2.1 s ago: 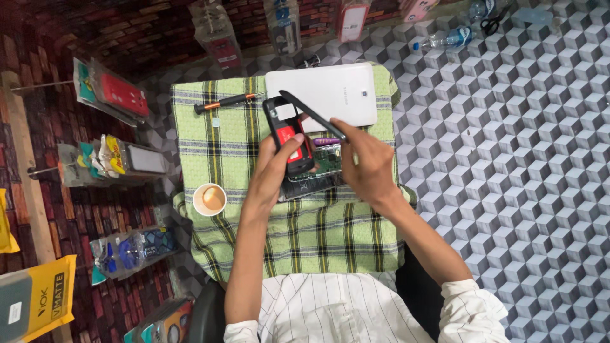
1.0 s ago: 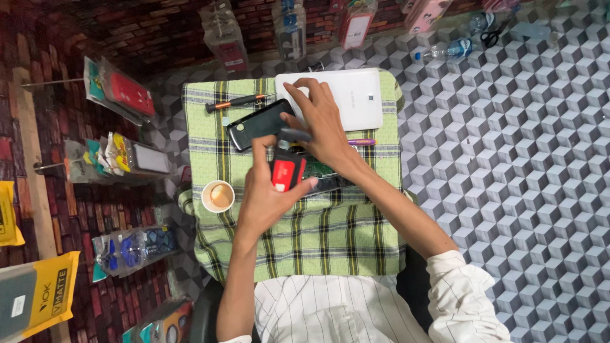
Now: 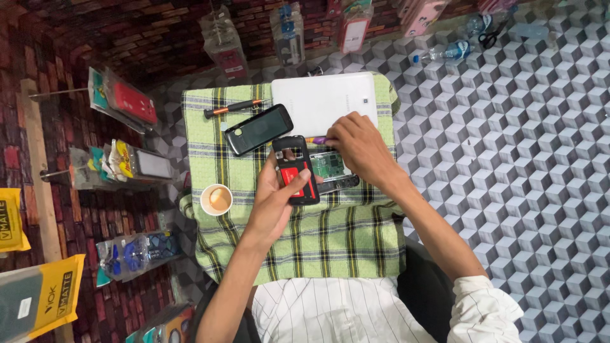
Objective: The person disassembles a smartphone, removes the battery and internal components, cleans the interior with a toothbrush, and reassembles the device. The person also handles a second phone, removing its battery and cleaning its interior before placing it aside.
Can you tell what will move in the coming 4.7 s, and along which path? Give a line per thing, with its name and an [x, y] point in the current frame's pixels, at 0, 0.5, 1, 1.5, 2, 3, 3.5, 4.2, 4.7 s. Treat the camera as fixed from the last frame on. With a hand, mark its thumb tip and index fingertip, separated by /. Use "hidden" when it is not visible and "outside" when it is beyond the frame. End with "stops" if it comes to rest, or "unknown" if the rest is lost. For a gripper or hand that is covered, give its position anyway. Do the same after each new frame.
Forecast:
black phone housing frame: [295, 171] [285, 173] [299, 172] [304, 164] [309, 157] [298, 157] [297, 156] [268, 166] [263, 166]
red phone battery: [295, 180] [288, 180] [300, 181] [310, 172] [312, 162] [300, 163] [302, 159] [312, 141] [300, 144]
yellow and purple toothbrush: [319, 140] [342, 159] [319, 173] [349, 177] [353, 147] [312, 234] [318, 221] [356, 173] [315, 167]
left hand: [306, 174]/[297, 152] [261, 153]/[303, 143] [274, 155]/[317, 140] [292, 146]/[295, 136] [292, 147]/[302, 147] [282, 139]/[297, 136] [281, 137]/[292, 138] [251, 153]/[260, 145] [232, 161]/[243, 124]
right hand: [329, 142]/[332, 135] [324, 175]/[326, 166] [308, 181]/[313, 160] [314, 180]/[312, 161] [327, 162]/[320, 158] [314, 184]/[310, 172] [327, 171]/[313, 160] [336, 144]/[330, 136] [330, 156]/[307, 147]

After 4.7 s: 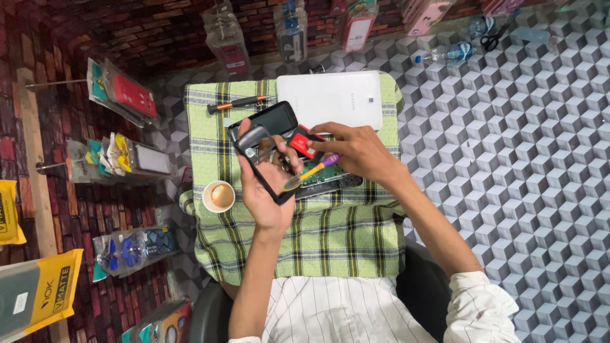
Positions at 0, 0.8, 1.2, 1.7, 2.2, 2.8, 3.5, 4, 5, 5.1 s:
black phone housing frame: [267, 164] [263, 153] [296, 161] [285, 147] [293, 147] [293, 146] [302, 150] [308, 160] [298, 161] [280, 162]
yellow and purple toothbrush: [319, 167] [315, 170] [329, 175] [328, 166] [324, 163] [335, 153] [338, 157] [348, 154] [361, 142] [361, 139]
left hand: [236, 158]/[248, 121] [227, 152]/[246, 117] [274, 155]/[316, 134] [252, 128]/[279, 98] [255, 128]/[285, 107] [259, 124]/[288, 103] [271, 124]/[304, 104] [285, 127]/[320, 115] [279, 129]/[315, 117] [255, 130]/[297, 116]
right hand: [333, 156]/[311, 145] [340, 173]/[332, 163] [363, 178]/[346, 166] [348, 170]/[335, 157] [341, 180]/[333, 157] [359, 168]/[347, 148] [351, 175]/[350, 152] [363, 165]/[355, 146] [374, 158]/[367, 137] [374, 155]/[367, 133]

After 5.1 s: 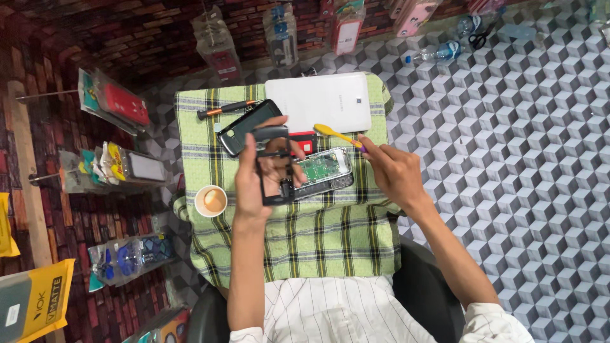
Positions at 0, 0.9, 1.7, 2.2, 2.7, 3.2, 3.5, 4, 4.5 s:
black phone housing frame: [274, 166] [254, 160] [276, 160] [311, 174] [318, 171] [318, 173] [318, 175] stops
yellow and purple toothbrush: [350, 141] [340, 144] [277, 164] [284, 160] stops
left hand: [248, 135]/[289, 120] [214, 145]/[244, 115] [259, 139]/[280, 124] [319, 165]/[322, 143] [328, 164]/[321, 140] [309, 192]/[304, 160] [308, 195]/[302, 159] [310, 197]/[310, 162] [315, 197]/[307, 160]
right hand: [368, 156]/[360, 135] [360, 155]/[350, 140] [296, 153]/[291, 145] [331, 180]/[313, 155] [344, 166]/[343, 154] [340, 161]/[339, 150] [340, 170]/[338, 153] [337, 193]/[331, 157] [337, 179]/[334, 162]

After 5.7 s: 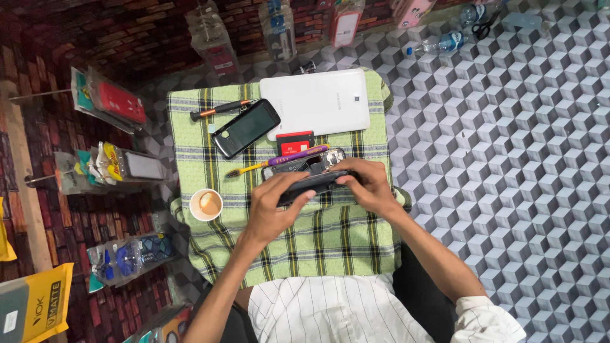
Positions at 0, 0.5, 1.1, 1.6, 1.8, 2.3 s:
right hand: [338, 176]/[334, 169] [338, 177]/[330, 167] [338, 187]/[333, 172] [320, 197]/[320, 184] [319, 201]/[318, 182] [327, 192]/[326, 183]

